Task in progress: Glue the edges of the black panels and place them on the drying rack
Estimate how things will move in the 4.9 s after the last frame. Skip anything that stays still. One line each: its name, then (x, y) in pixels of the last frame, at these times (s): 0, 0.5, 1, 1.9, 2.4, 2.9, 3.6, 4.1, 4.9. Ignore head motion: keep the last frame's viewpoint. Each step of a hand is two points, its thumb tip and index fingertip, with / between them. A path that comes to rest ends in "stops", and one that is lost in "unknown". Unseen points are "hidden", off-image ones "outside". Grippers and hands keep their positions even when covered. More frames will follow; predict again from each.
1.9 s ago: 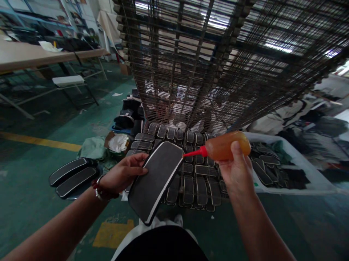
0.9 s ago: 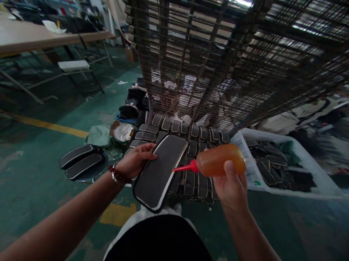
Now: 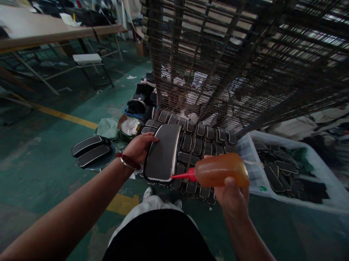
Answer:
glue bottle with red nozzle: (219, 171) (233, 165) (226, 171) (212, 167) (213, 159) (214, 153) (209, 159) (195, 157) (199, 175)
black panel with white edging: (163, 153) (166, 149) (168, 148) (163, 147) hidden hidden (189, 135) (176, 139) (173, 162)
left hand: (158, 141)/(158, 135) (154, 146)/(156, 140) (156, 147)/(155, 141) (153, 146)/(150, 142) unknown
right hand: (227, 176)/(225, 157) (242, 170)/(244, 154) (234, 177)/(235, 159) (224, 168)/(220, 156) unknown

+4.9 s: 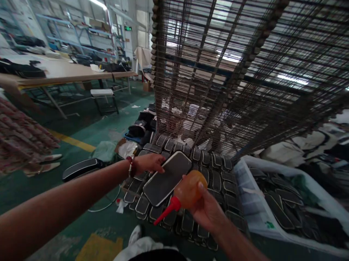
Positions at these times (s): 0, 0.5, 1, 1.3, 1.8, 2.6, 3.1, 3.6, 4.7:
glue bottle with red nozzle: (189, 191) (234, 167) (234, 163) (234, 164) (230, 172) (212, 186) (203, 197) (204, 192) (196, 174)
black panel with white edging: (167, 178) (171, 180) (167, 184) (167, 184) (165, 188) (161, 187) (160, 182) (157, 172) (163, 181)
left hand: (164, 172)/(169, 160) (163, 178)/(172, 162) (159, 178)/(169, 165) (160, 181)/(170, 171) (162, 181)/(169, 172) (160, 176)/(169, 167) (158, 170)/(164, 164) (153, 162)/(155, 158) (160, 171)/(162, 165)
right hand: (197, 185)/(189, 176) (246, 167)/(237, 158) (243, 163)/(241, 154) (243, 164)/(239, 157) (239, 170)/(238, 163) (219, 189)/(221, 172) (208, 203)/(209, 181) (209, 197)/(211, 180) (197, 176)/(202, 164)

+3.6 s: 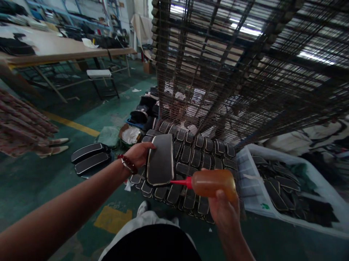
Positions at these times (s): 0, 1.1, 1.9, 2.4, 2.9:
glue bottle with red nozzle: (212, 183) (204, 165) (191, 163) (181, 156) (171, 149)
black panel with white edging: (161, 159) (167, 169) (143, 160) (139, 155) (135, 151)
left hand: (156, 150)/(158, 146) (165, 159)/(166, 153) (141, 153)/(143, 147) unknown
right hand: (218, 189)/(220, 170) (206, 167)/(211, 154) (201, 164)/(199, 163) unknown

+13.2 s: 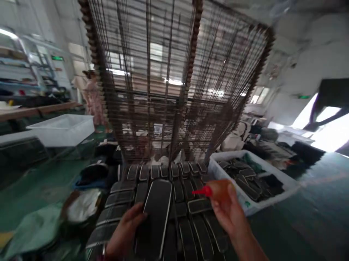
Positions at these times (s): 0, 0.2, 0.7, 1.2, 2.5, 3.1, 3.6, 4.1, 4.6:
glue bottle with red nozzle: (219, 190) (219, 175) (204, 165) (199, 165) (202, 172) (207, 179) (207, 177) (209, 177) (200, 191)
black panel with white edging: hidden (156, 219) (153, 232) (150, 224) (147, 231) (145, 229) (149, 230) (152, 229) (149, 230)
right hand: (224, 183)/(219, 182) (226, 168)/(221, 166) (210, 158)/(206, 157) (202, 159)/(201, 158) (207, 165)/(204, 165) (212, 171)/(209, 170) (212, 172)/(210, 172) (214, 171)/(212, 171) (204, 186)/(203, 183)

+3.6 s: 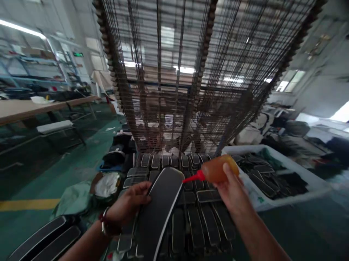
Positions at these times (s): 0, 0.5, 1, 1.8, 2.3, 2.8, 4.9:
glue bottle with red nozzle: (218, 170) (221, 170) (210, 183) (197, 200) (204, 187) (206, 189) hidden
black panel with white edging: (159, 212) (162, 212) (159, 212) (151, 200) (152, 189) (157, 188) hidden
left hand: (152, 202)/(154, 193) (156, 199)/(157, 191) (156, 195)/(156, 187) (148, 186)/(147, 180) (141, 185)/(142, 180) (146, 189)/(143, 184) unknown
right hand: (225, 165)/(222, 165) (226, 164)/(224, 164) (215, 178)/(213, 175) (201, 203)/(200, 185) (208, 188)/(210, 173) (210, 189)/(211, 175) unknown

